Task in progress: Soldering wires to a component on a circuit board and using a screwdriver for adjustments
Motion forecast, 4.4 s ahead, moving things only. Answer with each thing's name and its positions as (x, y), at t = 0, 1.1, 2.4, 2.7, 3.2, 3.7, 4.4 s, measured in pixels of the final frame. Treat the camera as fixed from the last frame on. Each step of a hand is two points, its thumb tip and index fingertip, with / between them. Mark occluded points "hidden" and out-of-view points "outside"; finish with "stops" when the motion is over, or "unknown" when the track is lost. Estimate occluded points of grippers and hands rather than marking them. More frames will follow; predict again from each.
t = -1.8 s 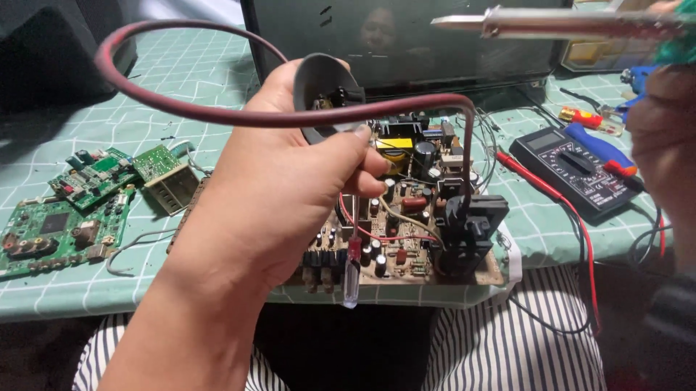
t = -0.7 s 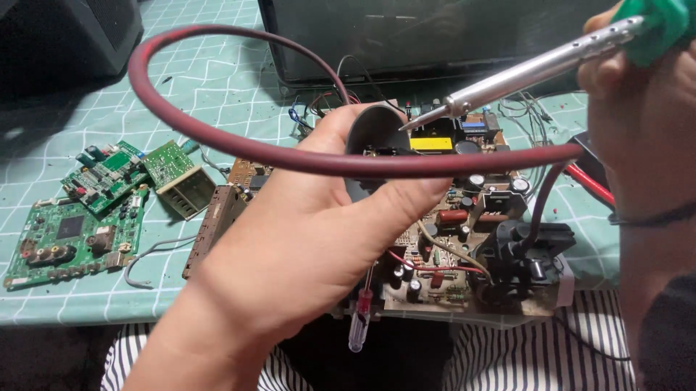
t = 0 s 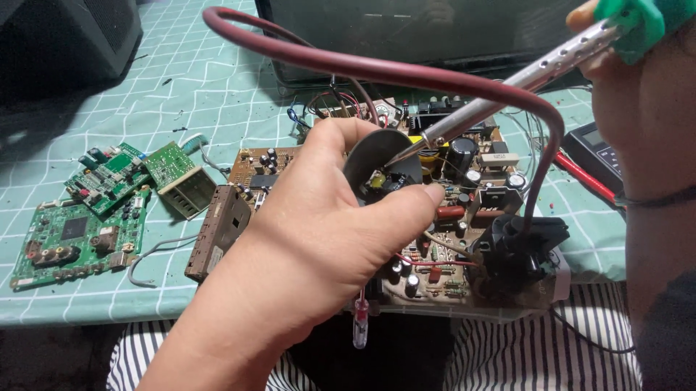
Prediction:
green-handled soldering iron: (587, 46) (567, 74) (563, 78) (559, 78) (582, 64) (598, 58) (595, 66)
gray rubber anode cap with red cable: (382, 168) (386, 172) (381, 171) (382, 171) (389, 168) (397, 172) (399, 170)
screwdriver with clear and red handle: (361, 306) (367, 302) (370, 303) (370, 304) (371, 301) (386, 306) (387, 305)
left hand: (436, 189)/(395, 154) (427, 204)/(390, 152) (420, 201)/(392, 157) (417, 202)/(389, 156) (428, 202)/(401, 153) (450, 197)/(420, 147) (449, 197)/(425, 148)
right hand: outside/(614, 12) outside/(594, 40) (628, 13)/(596, 36) outside/(579, 32) outside/(656, 38) (685, 17)/(627, 24) (622, 29)/(655, 24)

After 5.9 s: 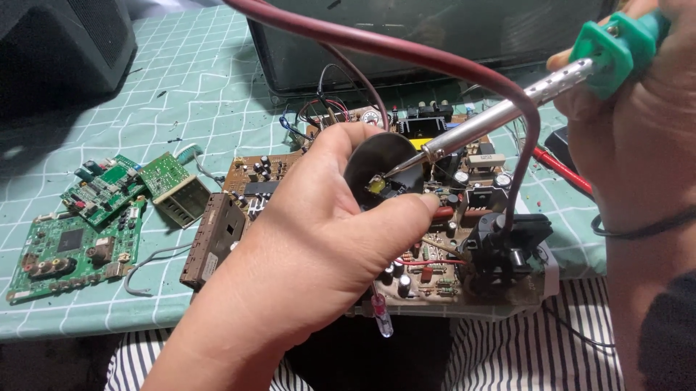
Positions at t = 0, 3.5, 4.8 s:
gray rubber anode cap with red cable: (384, 169) (359, 173) (376, 184)
screwdriver with clear and red handle: (378, 302) (356, 297) (371, 324)
left hand: (429, 195)/(413, 149) (408, 193)/(385, 146) (429, 207)/(393, 166)

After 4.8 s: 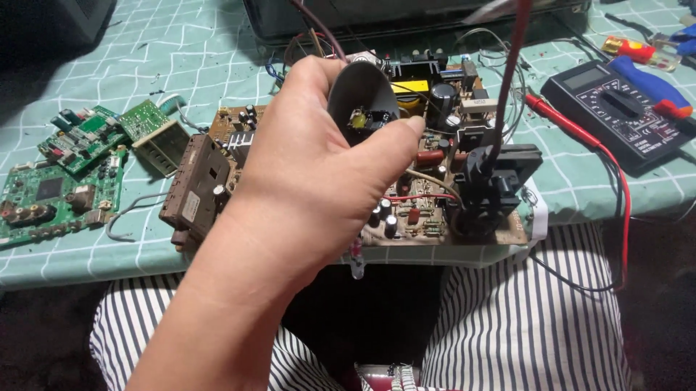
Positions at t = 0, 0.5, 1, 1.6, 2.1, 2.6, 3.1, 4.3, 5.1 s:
green-handled soldering iron: hidden hidden (622, 80) (589, 58) (582, 54) (577, 47) (568, 64) (629, 38) (617, 50)
gray rubber anode cap with red cable: (362, 102) (361, 98) (363, 103) (368, 111) (365, 111) (364, 111) (361, 115) (347, 107) (359, 111)
screwdriver with clear and red handle: (356, 250) (378, 250) (367, 268) (367, 275) (370, 273) (371, 270) (371, 269) (378, 244) (377, 248)
left hand: (416, 121)/(380, 86) (416, 110)/(366, 90) (409, 126)/(358, 95) (408, 135)/(363, 114) (407, 137)/(363, 112) (403, 135)/(362, 112) (399, 138)/(354, 112) (401, 121)/(352, 96) (406, 131)/(357, 97)

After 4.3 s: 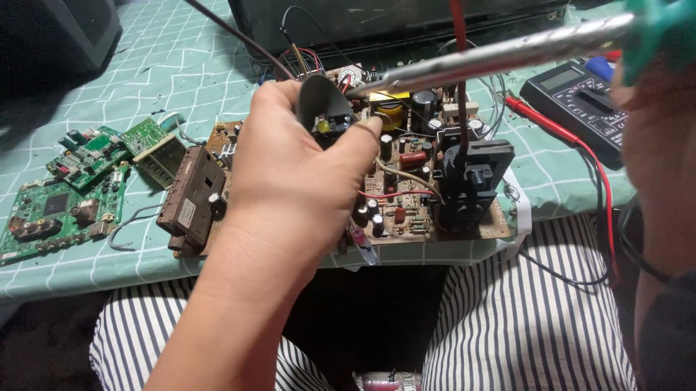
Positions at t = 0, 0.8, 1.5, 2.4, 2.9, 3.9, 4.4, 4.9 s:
green-handled soldering iron: (593, 38) (589, 51) (567, 60) (550, 55) (546, 58) (579, 47) (569, 43) (565, 39)
gray rubber anode cap with red cable: (324, 109) (335, 111) (341, 113) (328, 116) (327, 117) (338, 118) stops
screwdriver with clear and red handle: (359, 236) (358, 240) (364, 239) (362, 236) (359, 237) (356, 250) (353, 259) (354, 257)
left hand: (372, 118)/(329, 99) (378, 127)/(334, 99) (387, 129)/(346, 97) (373, 135)/(335, 105) (373, 137)/(331, 112) (376, 144)/(337, 116) stops
right hand: (693, 65)/(671, 36) (665, 74)/(653, 43) (678, 70)/(648, 46) (665, 38)/(627, 36) (642, 50)/(613, 36) (632, 65)/(622, 48) (654, 77)/(630, 57) (618, 55)/(638, 34)

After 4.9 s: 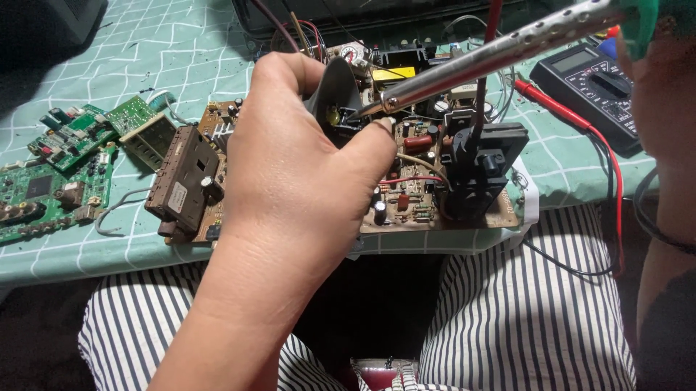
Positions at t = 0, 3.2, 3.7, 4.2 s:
green-handled soldering iron: (576, 22) (644, 37) (519, 83) (445, 109)
gray rubber anode cap with red cable: (337, 101) (274, 85) (264, 69) (247, 89)
screwdriver with clear and red handle: (355, 249) (327, 199) (356, 175) (348, 188)
left hand: (380, 131)/(333, 97) (309, 45)/(267, 46) (289, 40)/(279, 57) (272, 50)/(267, 74)
right hand: (631, 40)/(654, 16) (605, 61)/(595, 41) (574, 119)/(512, 107) (495, 170)/(468, 146)

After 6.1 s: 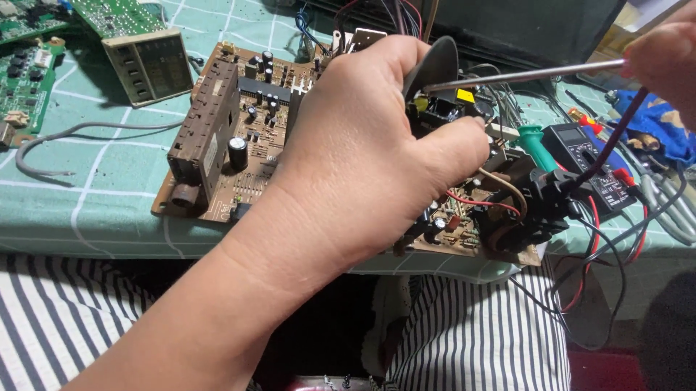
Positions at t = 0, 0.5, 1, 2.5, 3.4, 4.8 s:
gray rubber anode cap with red cable: (435, 87) (441, 104) (442, 115) (403, 87) (437, 124) (456, 106)
screwdriver with clear and red handle: hidden hidden (603, 106) hidden (632, 209) (584, 130)
left hand: (470, 136)/(454, 117) (470, 155)/(458, 138) (466, 167)/(457, 143) (481, 115)/(461, 93) (456, 72)/(453, 116) (448, 99)/(489, 80)

